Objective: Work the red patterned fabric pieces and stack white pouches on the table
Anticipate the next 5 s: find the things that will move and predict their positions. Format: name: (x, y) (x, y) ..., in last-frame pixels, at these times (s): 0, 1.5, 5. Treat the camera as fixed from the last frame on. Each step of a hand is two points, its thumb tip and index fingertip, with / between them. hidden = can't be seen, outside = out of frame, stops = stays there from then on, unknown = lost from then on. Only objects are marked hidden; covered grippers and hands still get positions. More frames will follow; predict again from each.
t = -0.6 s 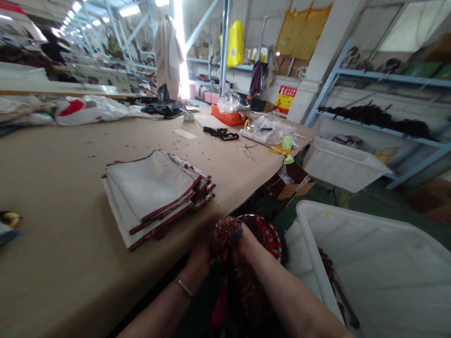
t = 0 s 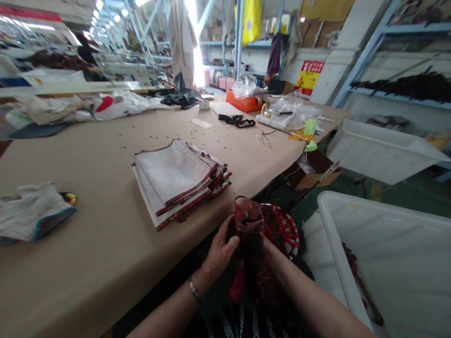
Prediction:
red patterned pouch with white lining: (249, 228) hidden (262, 273)
red patterned pouch with white lining: (175, 171) (175, 171) (247, 229)
left hand: (238, 230)/(234, 214) (164, 203)/(169, 197) (231, 225)/(233, 217)

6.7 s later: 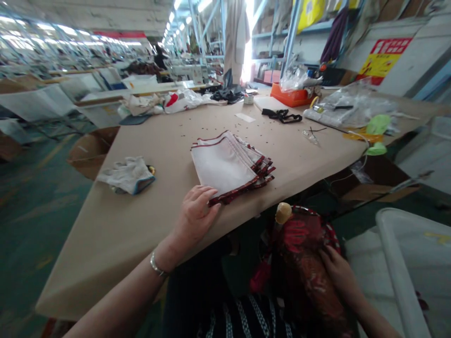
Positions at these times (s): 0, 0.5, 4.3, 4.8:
red patterned pouch with white lining: (309, 263) (304, 278) stops
red patterned pouch with white lining: (223, 168) (222, 165) (268, 217) (318, 173)
left hand: (217, 203)/(219, 193) (225, 198)/(224, 184) (248, 220)/(247, 223) (259, 206)/(259, 198)
right hand: (319, 248)/(316, 245) (279, 214)/(270, 209) (287, 222)/(285, 222) (341, 173)/(334, 166)

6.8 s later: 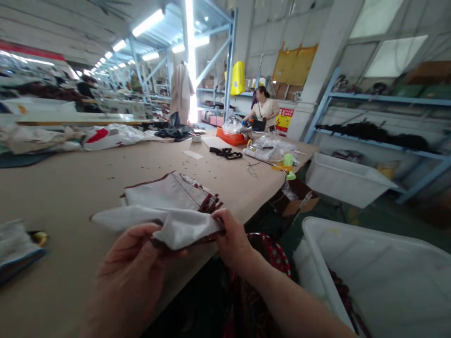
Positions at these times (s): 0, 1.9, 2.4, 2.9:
red patterned pouch with white lining: (169, 227) (227, 239) (226, 240) (265, 275)
left hand: (166, 237)/(165, 235) (212, 236)/(214, 234) (209, 253)/(209, 257) (246, 332)/(252, 307)
right hand: (216, 234)/(210, 224) (244, 249)/(238, 254) (243, 256)/(235, 239) (268, 254)/(265, 254)

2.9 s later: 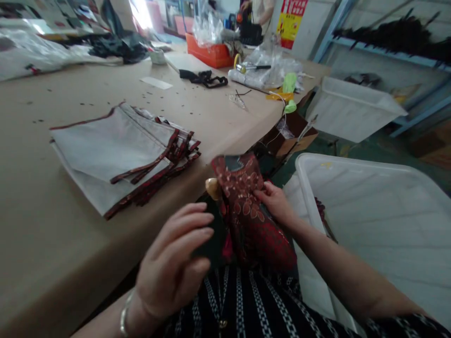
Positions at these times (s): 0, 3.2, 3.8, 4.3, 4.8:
red patterned pouch with white lining: (116, 146) (116, 146) (116, 146) (108, 145) (90, 146)

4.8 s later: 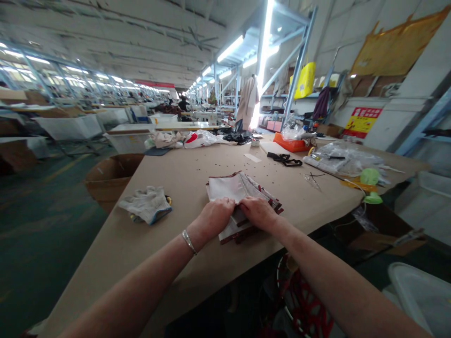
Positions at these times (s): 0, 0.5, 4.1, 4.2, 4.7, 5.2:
red patterned pouch with white lining: (231, 192) (227, 192) (338, 274) (326, 288) (337, 310) (337, 310)
left hand: (228, 207)/(232, 208) (217, 207)/(222, 205) (241, 223)/(242, 218) (242, 224)/(243, 217) (240, 217)/(243, 220) (234, 225)/(236, 226)
right hand: (242, 206)/(242, 210) (252, 202)/(245, 201) (340, 270)/(339, 275) (337, 275)/(337, 278) (309, 232)/(302, 225) (276, 206)/(267, 198)

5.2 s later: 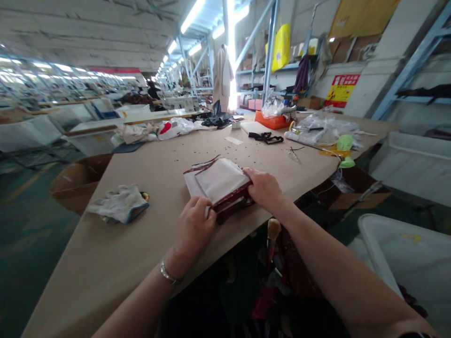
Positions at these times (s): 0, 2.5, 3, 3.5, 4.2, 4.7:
red patterned pouch with white lining: (221, 181) (267, 230) hidden hidden (288, 253) hidden
red patterned pouch with white lining: hidden (214, 191) (214, 191) (214, 191) (214, 192) (200, 185)
left hand: (210, 210)/(213, 210) (252, 240)/(250, 242) (208, 228)/(210, 224) (207, 224)/(212, 216) (207, 225)/(212, 216) (198, 210)/(206, 210)
right hand: (251, 184)/(242, 178) (280, 243)/(276, 232) unknown

